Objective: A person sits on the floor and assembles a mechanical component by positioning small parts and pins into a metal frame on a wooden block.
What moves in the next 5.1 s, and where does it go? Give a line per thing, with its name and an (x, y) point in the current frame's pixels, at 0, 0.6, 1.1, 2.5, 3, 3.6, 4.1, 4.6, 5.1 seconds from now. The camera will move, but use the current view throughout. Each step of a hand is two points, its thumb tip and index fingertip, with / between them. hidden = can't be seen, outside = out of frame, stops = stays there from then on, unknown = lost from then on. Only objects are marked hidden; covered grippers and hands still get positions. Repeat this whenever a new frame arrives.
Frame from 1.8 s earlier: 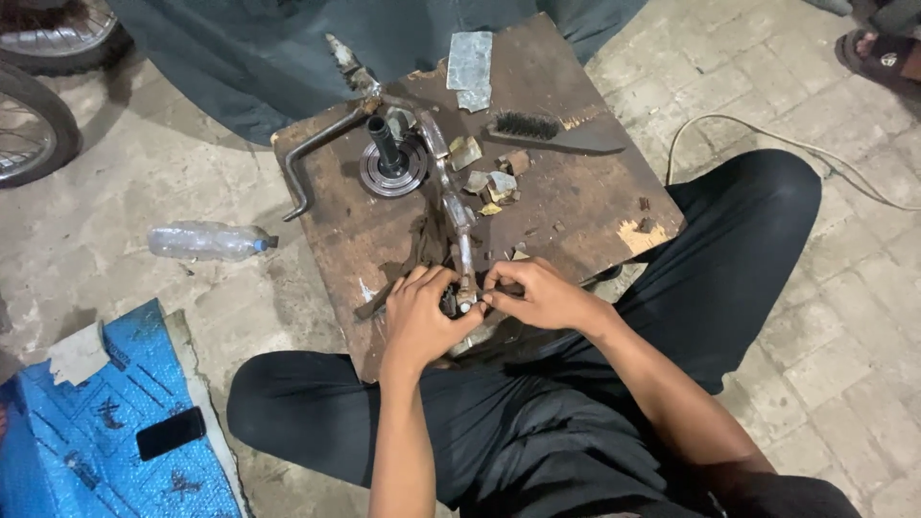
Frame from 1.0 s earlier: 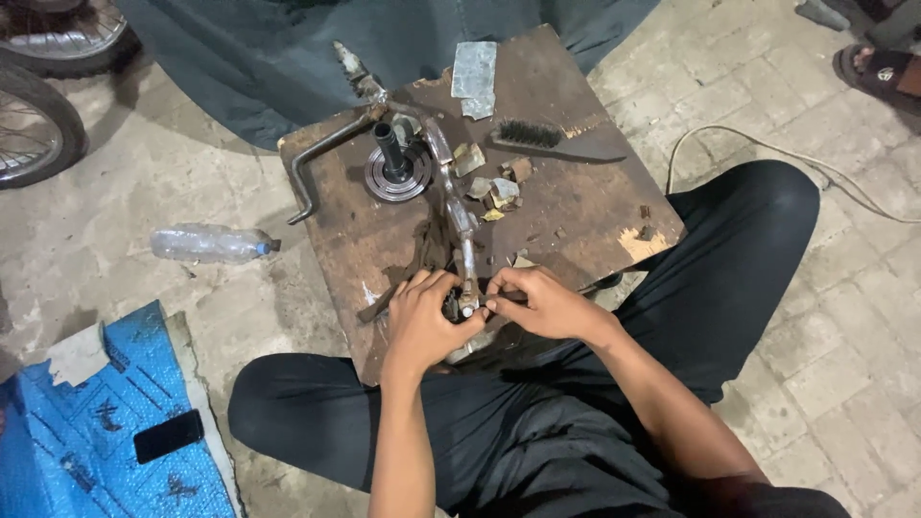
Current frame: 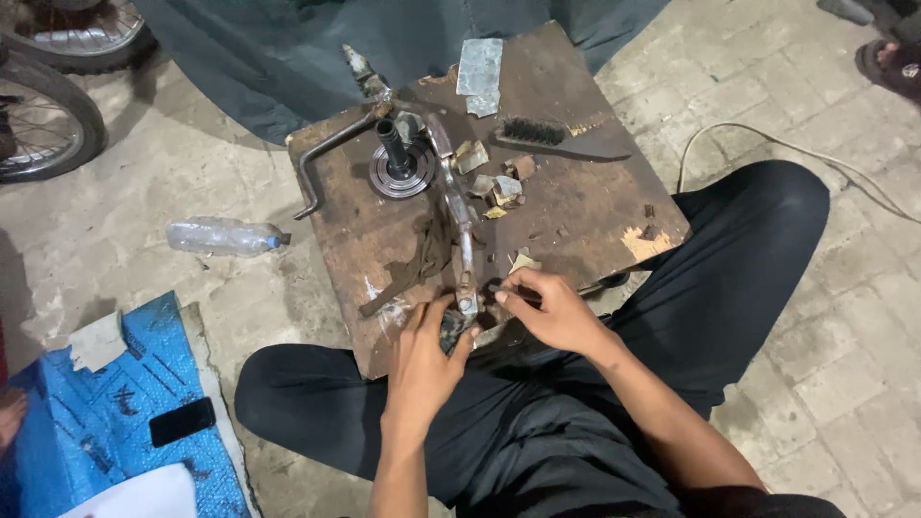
metal footrest bar with pegs and kickstand: (455, 201) (468, 202) (480, 188) (503, 159) (505, 156) (507, 160) (510, 158) stops
small flat metal blade: (515, 292) hidden hidden hidden hidden hidden hidden (618, 244) (617, 239)
left hand: (470, 331)/(453, 297) (512, 381)/(479, 300) (509, 339)/(502, 268) (352, 249)/(330, 230) (348, 249)/(339, 241) (345, 244)/(338, 238) (346, 242)/(338, 240) (349, 245)/(342, 243) (349, 248)/(345, 243)
right hand: (506, 299)/(505, 294) (490, 351)/(504, 323) (514, 318)/(546, 305) (612, 254)/(626, 245) (608, 256)/(643, 228) (594, 256)/(632, 242) (582, 252)/(613, 257) (563, 256)/(588, 251) (565, 253)/(585, 236)

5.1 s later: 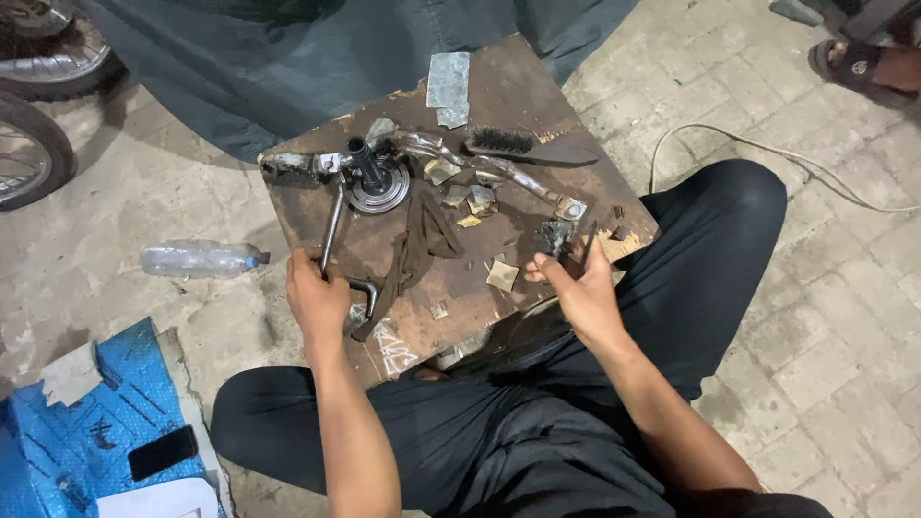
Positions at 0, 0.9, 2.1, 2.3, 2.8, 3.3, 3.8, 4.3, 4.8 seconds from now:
metal footrest bar with pegs and kickstand: (484, 163) (481, 168) (481, 174) (478, 177) (476, 189) (456, 198) (440, 212) stops
small flat metal blade: (589, 243) (614, 237) (582, 263) (568, 279) (563, 281) (537, 283) (489, 303) stops
left hand: (326, 264)/(322, 259) (320, 255)/(314, 253) (313, 253)/(306, 249) (312, 250)/(303, 245) (339, 252)/(292, 236) (329, 249)/(291, 229) (448, 278)/(441, 260) (459, 283)/(443, 300) (455, 280)/(440, 309)
right hand: (540, 259)/(559, 242) (583, 240)/(624, 252) (533, 282)/(553, 271) (520, 300)/(540, 278) (537, 280)/(561, 278) (519, 289)/(541, 279) (463, 316)/(483, 309) (502, 304)/(506, 316) (498, 316)/(487, 304)

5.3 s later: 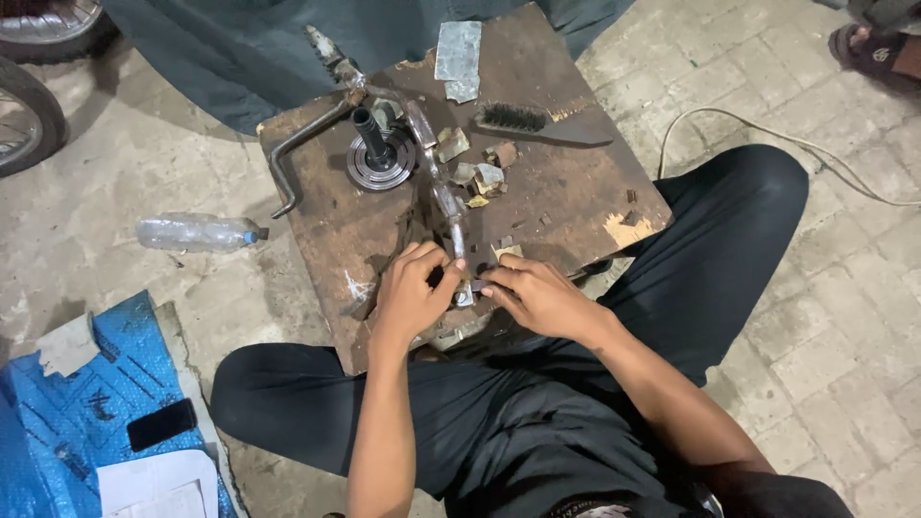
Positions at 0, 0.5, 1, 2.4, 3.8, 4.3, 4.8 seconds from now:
right hand: (489, 290)/(486, 288) (490, 287)/(483, 286) (492, 295)/(488, 286) (489, 288)/(480, 282) (488, 287)/(506, 305) stops

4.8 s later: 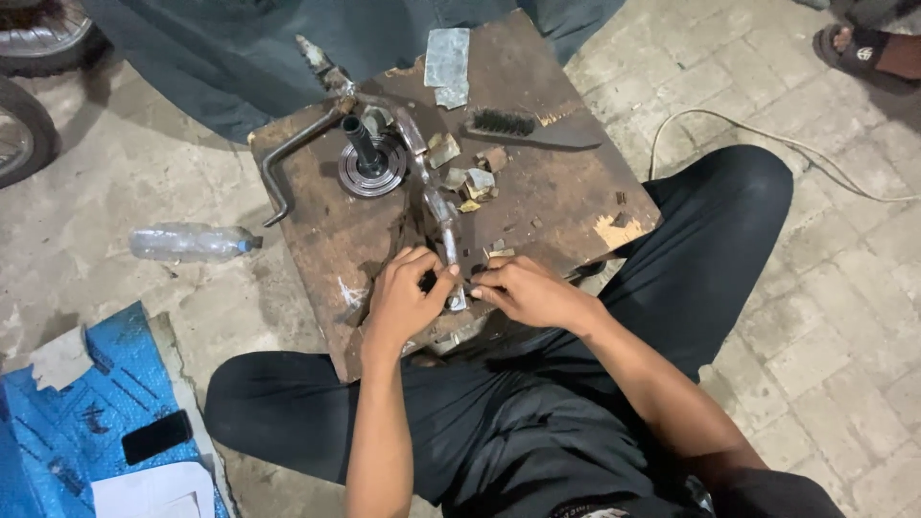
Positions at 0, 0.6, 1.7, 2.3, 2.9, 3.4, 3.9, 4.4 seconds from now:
right hand: (476, 294)/(496, 306) (478, 288)/(485, 307) (476, 287)/(481, 304) (478, 286)/(481, 303) (477, 290)/(480, 304) (480, 285)/(479, 301) (480, 285)/(474, 294) (478, 287)/(482, 307)

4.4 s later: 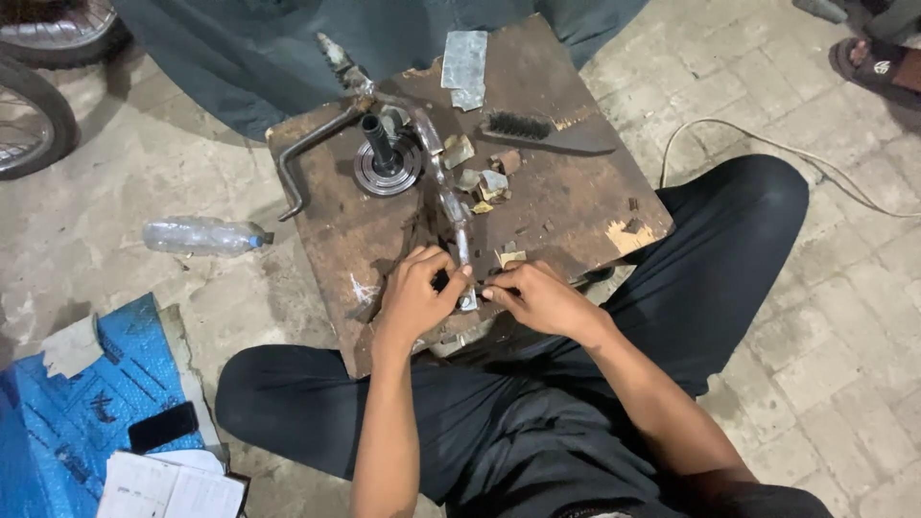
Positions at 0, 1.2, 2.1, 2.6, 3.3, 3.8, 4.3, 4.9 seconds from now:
right hand: (490, 286)/(493, 306) (489, 287)/(498, 307) (493, 290)/(483, 288) (493, 292)/(483, 287) (493, 291)/(485, 284) (493, 295)/(482, 286) (492, 291)/(480, 285) (498, 299)/(490, 296)

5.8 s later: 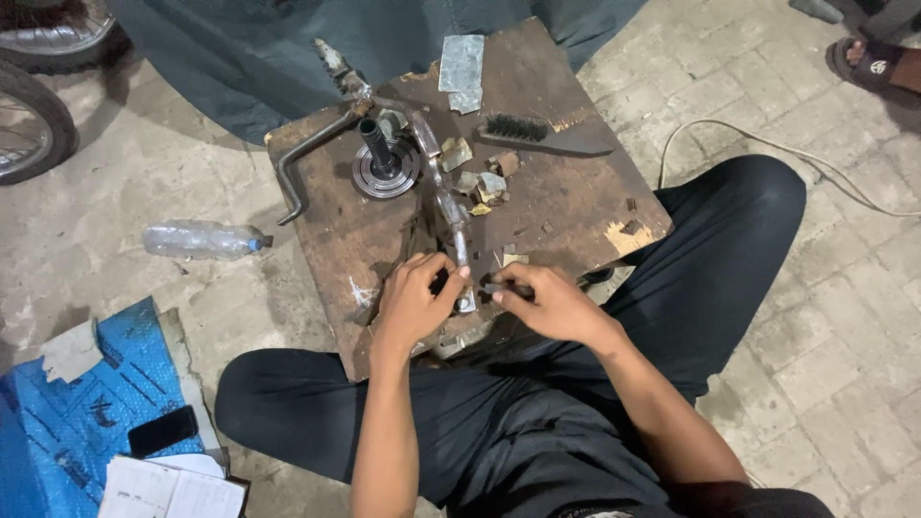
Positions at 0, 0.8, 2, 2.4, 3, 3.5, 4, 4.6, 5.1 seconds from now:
small flat metal blade: (499, 288) (492, 314) (495, 293) (486, 294) (484, 301) (483, 300) (481, 297) (474, 300) (472, 300)
left hand: (459, 274)/(447, 291) (457, 272)/(445, 291) (472, 291)/(450, 281) (458, 301)/(443, 292) (464, 299)/(438, 309) (465, 297)/(434, 310) (459, 294)/(439, 310) (453, 290)/(436, 308) (450, 295)/(433, 313)
right hand: (504, 298)/(496, 287) (501, 314)/(493, 316) (503, 299)/(494, 296) (491, 296)/(489, 316) (488, 304)/(492, 329) (488, 304)/(492, 327) (483, 297)/(488, 323) (479, 302)/(486, 329) (477, 302)/(487, 327)

